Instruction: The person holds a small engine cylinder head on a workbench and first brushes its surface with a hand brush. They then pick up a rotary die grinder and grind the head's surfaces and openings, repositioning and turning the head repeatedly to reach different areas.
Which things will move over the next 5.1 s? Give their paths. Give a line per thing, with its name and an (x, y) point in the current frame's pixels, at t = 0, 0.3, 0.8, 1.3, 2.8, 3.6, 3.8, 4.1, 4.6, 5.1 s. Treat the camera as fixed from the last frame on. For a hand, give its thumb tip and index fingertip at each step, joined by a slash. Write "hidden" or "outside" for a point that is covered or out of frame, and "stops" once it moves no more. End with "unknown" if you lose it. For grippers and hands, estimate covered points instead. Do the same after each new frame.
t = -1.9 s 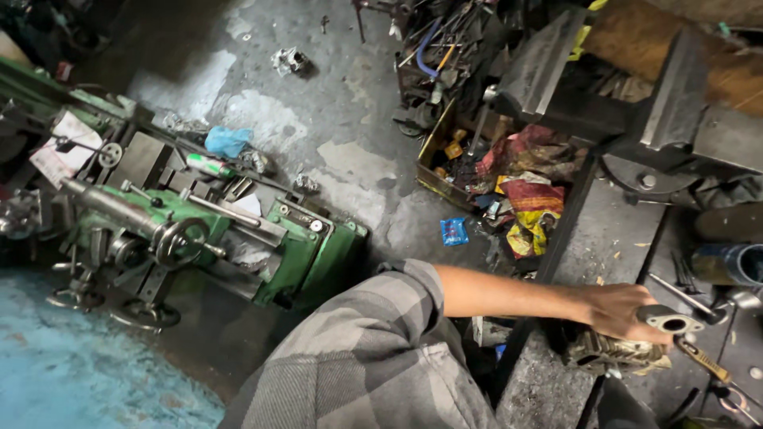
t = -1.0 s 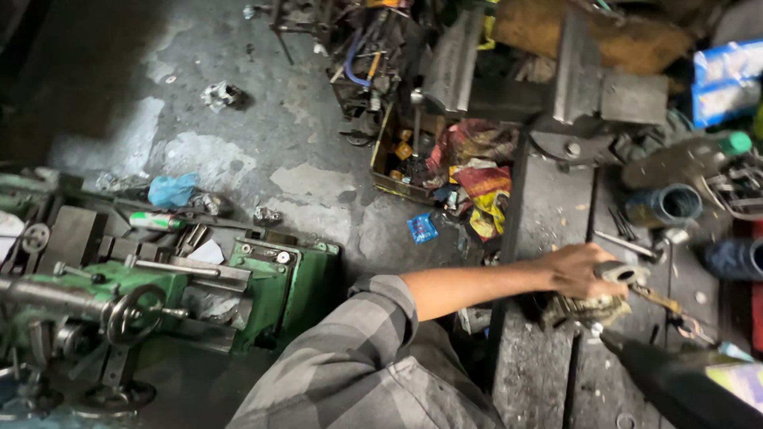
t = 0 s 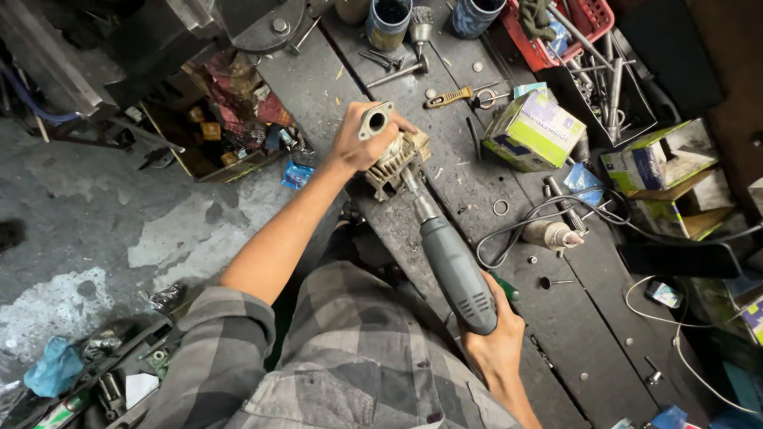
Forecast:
finned metal cylinder head with intake pipe: (396, 160) (395, 158) (395, 160) (397, 160) (394, 158) (393, 164) (406, 189) (404, 195) (402, 198) (392, 188)
grey corded rotary grinder: (455, 268) (463, 271) (481, 262) (459, 256) (513, 196) (514, 291) (528, 311) (499, 299) (480, 240) (406, 220)
left hand: (393, 131)/(407, 129) (393, 125)/(409, 124) (395, 130)/(408, 128) (399, 136)/(410, 133) (396, 130)/(407, 130) (372, 110)/(387, 111) (371, 143)/(380, 129) (317, 141)/(344, 134) (303, 136)/(337, 154) (300, 134)/(335, 149)
right hand: (466, 311)/(484, 272) (464, 315)/(490, 279) (492, 311)/(508, 257) (506, 326)/(496, 232) (565, 250)/(554, 185) (508, 337)/(538, 297) (521, 357)/(549, 321) (508, 347)/(534, 294) (551, 270)/(498, 208) (494, 233)/(479, 215)

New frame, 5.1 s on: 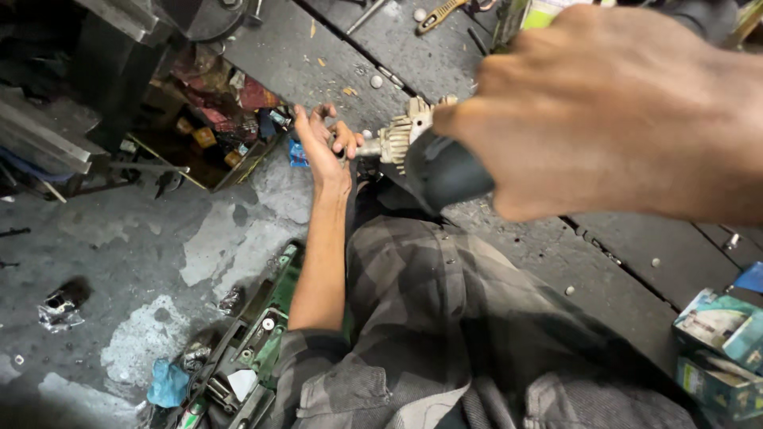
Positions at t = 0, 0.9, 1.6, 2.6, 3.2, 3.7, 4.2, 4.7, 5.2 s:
finned metal cylinder head with intake pipe: (408, 135) (430, 130) (392, 76) (389, 76) (385, 69) (382, 62) (381, 66) (377, 59) (387, 45)
grey corded rotary grinder: (447, 170) (594, 228) (500, 176) (509, 167) (463, 202) (500, 153) (505, 142) (519, 132) (503, 161)
left hand: (295, 109)/(335, 113) (418, 177)/(398, 122) (381, 120)/(359, 69) (383, 126)/(359, 77) (384, 118)/(356, 70) (380, 112)/(348, 64) (365, 116)/(344, 68) (364, 108)/(343, 59) (374, 90)/(365, 33)
right hand: (558, 155)/(529, 139) (593, 278)/(616, 240) (516, 225)/(530, 163) (567, 207)/(542, 134) (504, 252)/(496, 188) (538, 210)/(534, 135) (540, 193)/(536, 136) (527, 187)/(543, 139) (517, 211)/(531, 173)

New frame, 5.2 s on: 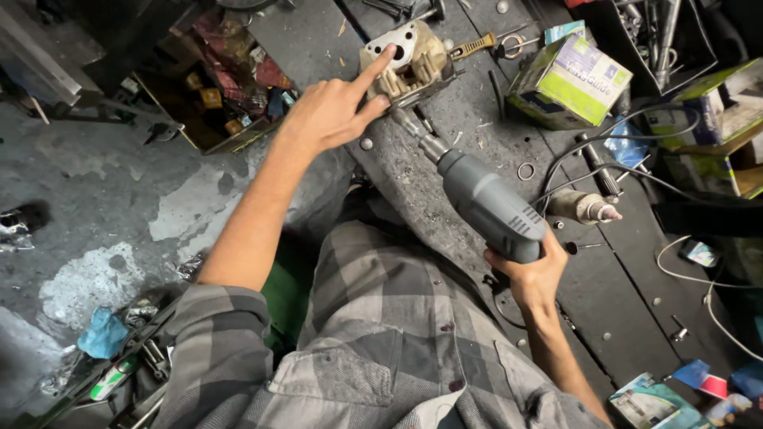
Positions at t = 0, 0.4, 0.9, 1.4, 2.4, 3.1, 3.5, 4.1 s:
finned metal cylinder head with intake pipe: (408, 63) (409, 65) (408, 65) (412, 61) (410, 62) (395, 62) (404, 70) (422, 127)
grey corded rotary grinder: (489, 203) (499, 194) (492, 193) (463, 197) (460, 197) (496, 195) (565, 250) (526, 255)
left hand: (384, 102)/(389, 46) (375, 98)/(393, 51) (375, 95)/(394, 51) (373, 85)/(396, 40) (397, 93)/(397, 37) (379, 108)/(344, 40) (339, 92)/(335, 64) (448, 127)/(464, 96)
right hand: (489, 253)/(512, 221) (499, 251)/(512, 225) (487, 249)/(491, 229) (473, 238)/(493, 207) (474, 257)/(495, 195) (491, 249)/(528, 207) (541, 298)/(576, 272) (514, 305)/(545, 273)

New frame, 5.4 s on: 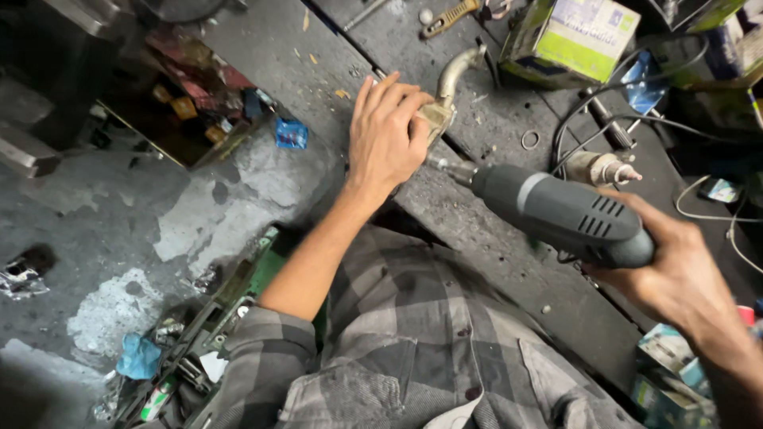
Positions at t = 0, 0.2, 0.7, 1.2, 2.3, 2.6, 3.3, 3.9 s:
finned metal cylinder head with intake pipe: (429, 119) (429, 119) (426, 123) (433, 140) (407, 140) (407, 140) (407, 140) (411, 135)
grey corded rotary grinder: (554, 212) (544, 226) (491, 259) (528, 236) (503, 244) (509, 261) (509, 254) (519, 242)
left hand: (416, 116)/(427, 98) (416, 118)/(427, 100) (414, 108)/(422, 94) (421, 109)/(431, 89) (532, 297)/(527, 241) (531, 309)/(539, 254) (542, 297)/(536, 240) (427, 92)/(419, 81)
right hand: (588, 269)/(592, 194) (602, 275)/(584, 197) (532, 321)/(524, 244) (519, 289)/(543, 252) (496, 278)/(509, 241) (500, 284)/(523, 246) (498, 275)/(518, 236) (519, 290)/(547, 245)

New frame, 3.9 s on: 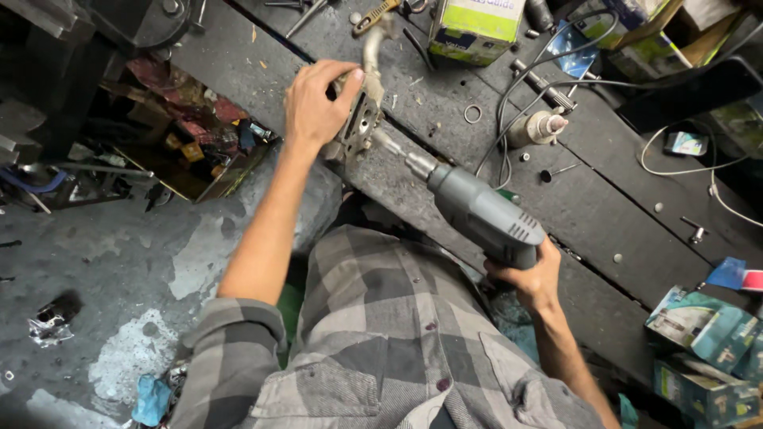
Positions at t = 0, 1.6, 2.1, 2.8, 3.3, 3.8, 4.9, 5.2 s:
finned metal cylinder head with intake pipe: (355, 119) hidden hidden (380, 87) (360, 114) (382, 109) stops
grey corded rotary grinder: (480, 214) hidden hidden (490, 173) (514, 213) (534, 238) (449, 183) (448, 204)

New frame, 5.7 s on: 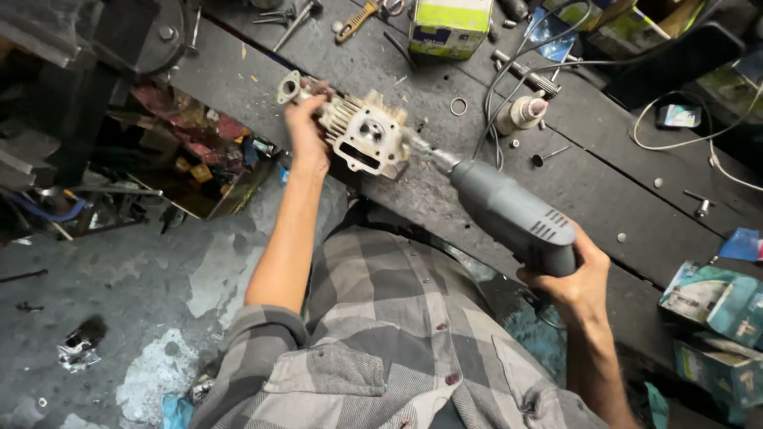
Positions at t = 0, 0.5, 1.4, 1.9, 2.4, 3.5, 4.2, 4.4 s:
finned metal cylinder head with intake pipe: (366, 135) (367, 140) (385, 139) (375, 126) (366, 113) (365, 106) (355, 108) (354, 106)
grey corded rotary grinder: (510, 214) (464, 169) (618, 187) (483, 239) (458, 233) (453, 181) (426, 245) (403, 242)
left hand: (312, 94)/(320, 81) (263, 48)/(312, 64) (366, 98)/(308, 76) unknown
right hand: (524, 274)/(540, 220) (507, 204)/(476, 133) (619, 272)/(631, 225) (493, 286)/(520, 240) (479, 271)/(487, 226) (490, 243)/(484, 166) (438, 293)/(459, 242) (438, 301)/(437, 234)

